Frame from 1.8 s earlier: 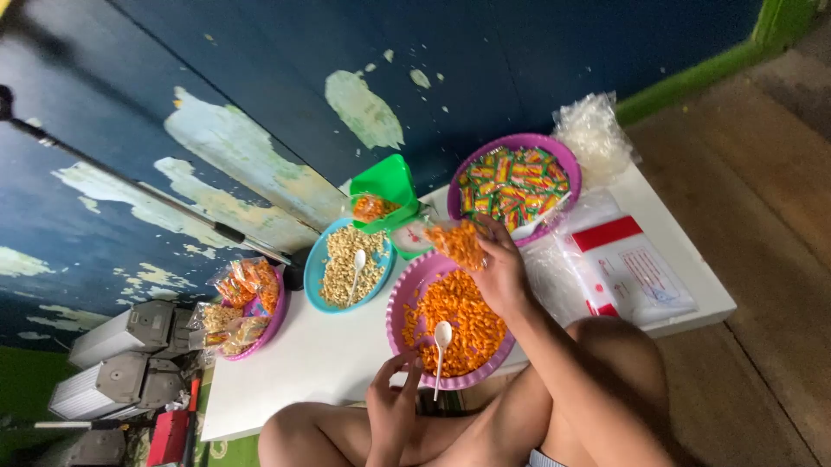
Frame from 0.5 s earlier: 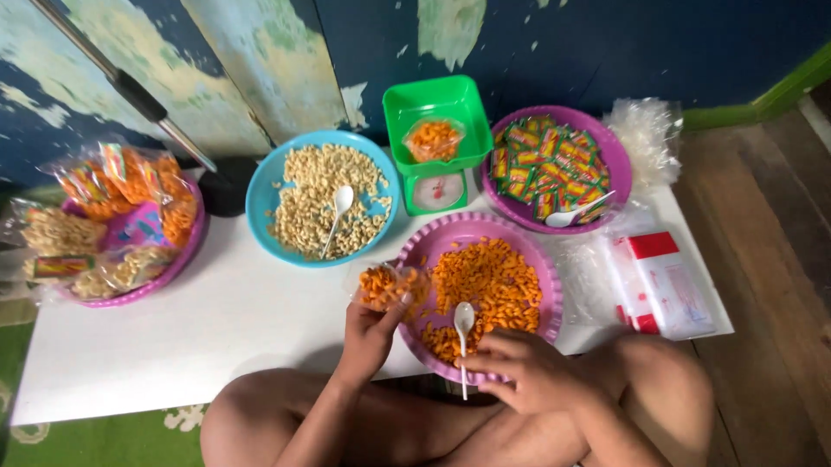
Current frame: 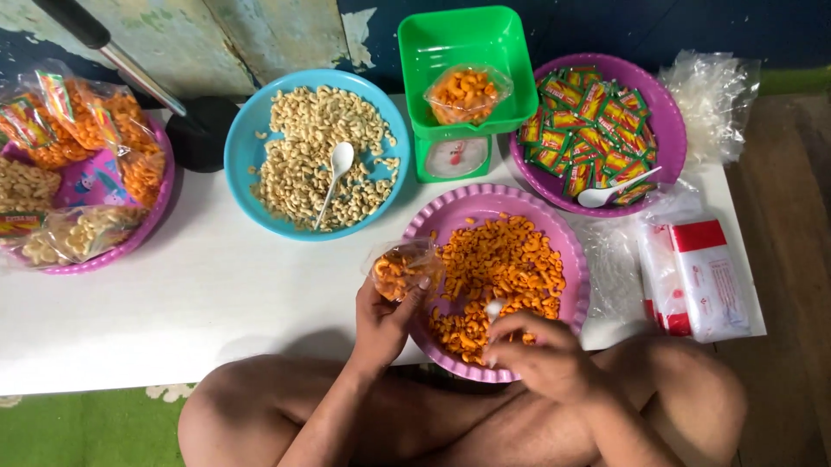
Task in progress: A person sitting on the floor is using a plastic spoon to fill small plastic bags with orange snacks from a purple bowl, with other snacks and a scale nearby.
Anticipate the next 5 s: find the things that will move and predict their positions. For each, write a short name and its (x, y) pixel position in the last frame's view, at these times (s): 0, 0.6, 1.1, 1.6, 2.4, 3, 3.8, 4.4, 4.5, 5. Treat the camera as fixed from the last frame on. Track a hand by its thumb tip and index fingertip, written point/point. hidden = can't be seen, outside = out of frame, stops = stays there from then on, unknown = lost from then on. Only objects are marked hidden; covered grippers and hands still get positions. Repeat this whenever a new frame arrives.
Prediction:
small clear bag of orange snacks: (404, 272) (405, 281) (414, 298) (438, 333) (472, 279) (461, 297) (449, 312) (456, 314) (460, 314) (465, 312)
white plastic spoon: (493, 324) (550, 262) (530, 240) (513, 233) (532, 228) (520, 227) (514, 236) (543, 226) (544, 225) (548, 234)
left hand: (424, 284)/(417, 258) (426, 286)/(420, 271) (440, 301)/(432, 291) (451, 346)/(435, 301) (481, 301)/(469, 262) (488, 324)/(462, 280) (473, 329)/(433, 280) (483, 330)/(444, 296) (484, 327)/(446, 296) (474, 338)/(447, 297)
right hand: (490, 353)/(487, 355) (560, 261)/(572, 267) (528, 230)/(538, 228) (500, 208)/(517, 211) (533, 217)/(545, 223) (519, 216)/(529, 229) (521, 214)/(521, 223) (561, 197)/(562, 206) (566, 195)/(567, 203) (571, 216)/(566, 210)

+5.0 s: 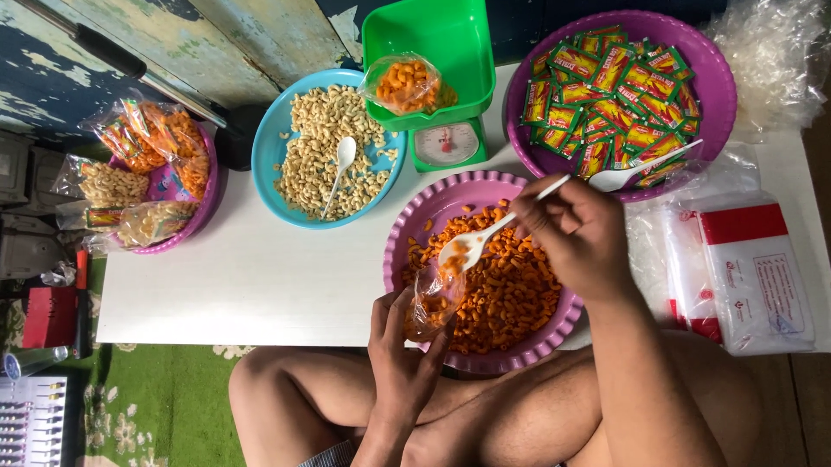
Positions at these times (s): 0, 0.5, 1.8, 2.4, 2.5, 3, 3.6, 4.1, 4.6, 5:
small clear bag of orange snacks: (432, 302) (425, 302) (413, 301) (413, 302) (413, 301) (414, 304) (418, 303) (427, 303) (419, 303) (418, 305)
white plastic spoon: (496, 227) (457, 281) (520, 206) (522, 209) (521, 208) (508, 217) (512, 210) (477, 231) (499, 216) (534, 197)
right hand: (516, 207)/(518, 201) (475, 283)/(470, 283) (523, 188)/(528, 194) (532, 183)/(535, 186) (532, 181)/(535, 186) (509, 194)/(515, 199) (526, 180)/(531, 190) (490, 216)/(491, 214) (519, 208)/(518, 202) (537, 178)/(538, 186)

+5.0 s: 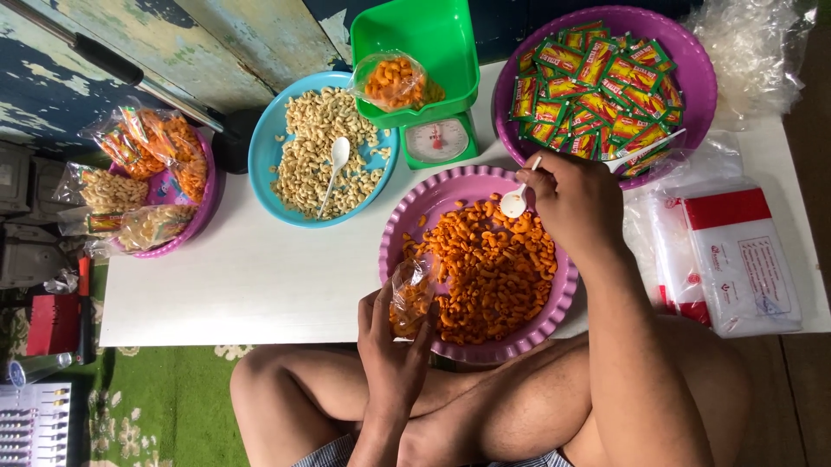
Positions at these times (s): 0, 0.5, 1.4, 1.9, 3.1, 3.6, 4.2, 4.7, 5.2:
white plastic spoon: (522, 189) (505, 195) (497, 203) (489, 201) (480, 212) (523, 190) (500, 205) (493, 209) (489, 209)
right hand: (524, 171)/(525, 179) (508, 187)/(501, 176) (499, 179)/(507, 188) (500, 173)/(502, 177) (500, 201)/(497, 203) (530, 174)/(523, 176) (501, 185)/(512, 198) (492, 188)/(495, 193) (486, 189)/(489, 188)

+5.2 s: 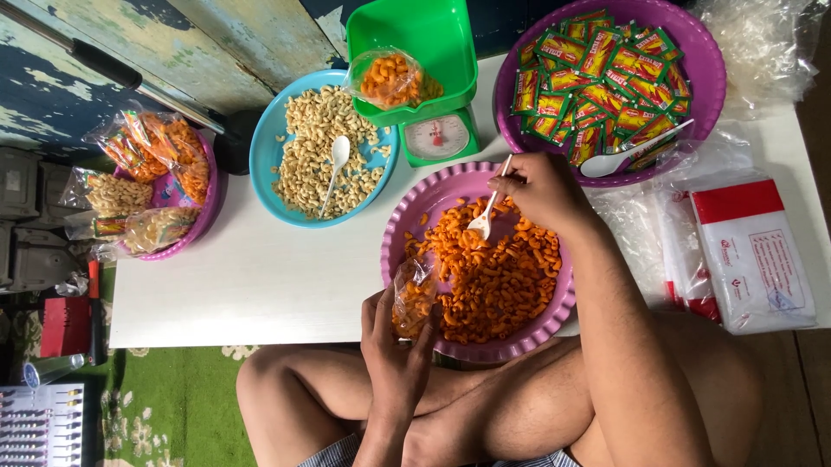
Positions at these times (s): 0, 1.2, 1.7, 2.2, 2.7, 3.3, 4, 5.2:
small clear bag of orange snacks: (414, 298) (413, 297) (415, 297) (417, 301) (403, 308) (402, 311) (397, 307) (416, 366)
white plastic spoon: (490, 205) (489, 192) (488, 196) (433, 269) (494, 213) (514, 216) (492, 220) (475, 226)
left hand: (435, 310)/(399, 275) (432, 311)/(399, 275) (436, 310)/(400, 273) (440, 314)/(418, 290) (433, 316)/(403, 286) (427, 320)/(401, 290) (404, 323)/(382, 294) (431, 388)/(412, 362)
right hand: (487, 184)/(489, 183) (508, 163)/(509, 161) (505, 163)/(510, 163) (444, 264)/(442, 268) (521, 200)/(522, 194) (522, 203)/(527, 205) (492, 200)/(495, 204) (498, 204)/(498, 202)

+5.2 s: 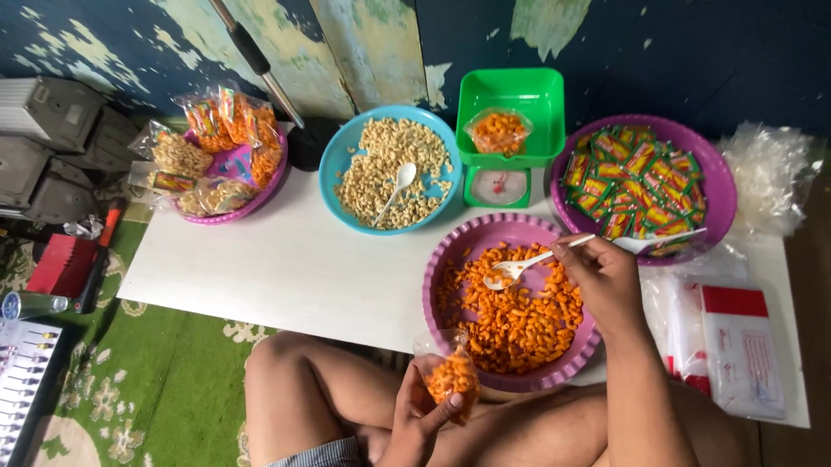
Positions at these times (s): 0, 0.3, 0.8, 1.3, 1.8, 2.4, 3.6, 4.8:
small clear bag of orange snacks: (448, 375) (461, 340) (484, 304) (490, 303) (499, 309) (512, 327) (502, 297) (492, 312)
white plastic spoon: (530, 262) (546, 249) (541, 257) (541, 277) (549, 290) (546, 331) (511, 313) (549, 350)
left hand: (460, 397)/(443, 371) (460, 345)/(462, 328) (505, 322)/(493, 286) (515, 320)/(489, 271) (522, 320)/(508, 275) (527, 353)/(525, 298) (512, 316)/(510, 269) (508, 335)/(502, 300)
right hand: (557, 248)/(554, 247) (580, 237)/(577, 242) (575, 263)/(572, 252) (579, 280)/(574, 273) (586, 291)/(575, 281) (588, 342)/(573, 332) (541, 327)/(529, 312) (576, 368)/(578, 368)

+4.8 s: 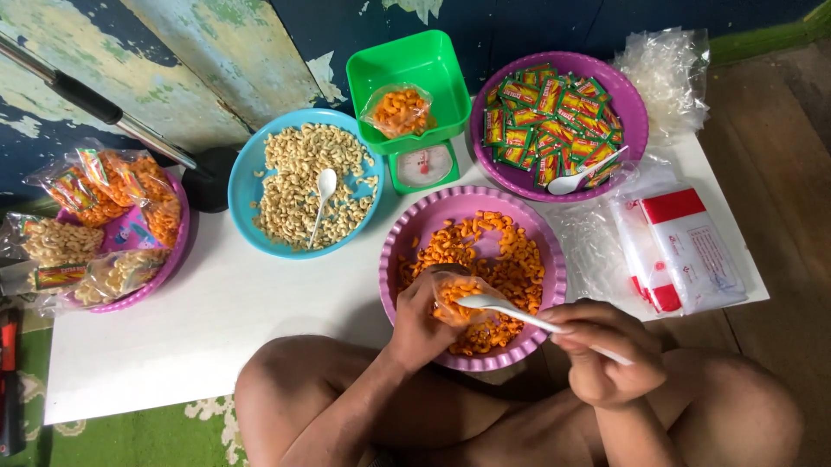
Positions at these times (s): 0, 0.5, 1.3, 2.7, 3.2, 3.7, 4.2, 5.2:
small clear bag of orange snacks: (461, 298) (421, 263) (452, 265) (444, 235) (447, 240) (454, 228) (438, 225) (453, 245)
white plastic spoon: (530, 320) (541, 257) (513, 269) (514, 274) (519, 276) (514, 249) (518, 253) (550, 264)
left hand: (485, 316)/(468, 282) (458, 275)/(415, 240) (482, 278)/(442, 235) (455, 247)/(442, 218) (459, 269)/(438, 220) (464, 244)/(449, 206) (451, 235)/(436, 199) (462, 256)/(449, 224)
right hand: (561, 330)/(563, 329) (554, 253)/(556, 252) (524, 269)/(523, 270) (530, 285)/(530, 276) (547, 276)/(545, 274) (542, 238)/(537, 236) (546, 244)/(540, 246) (583, 279)/(587, 274)

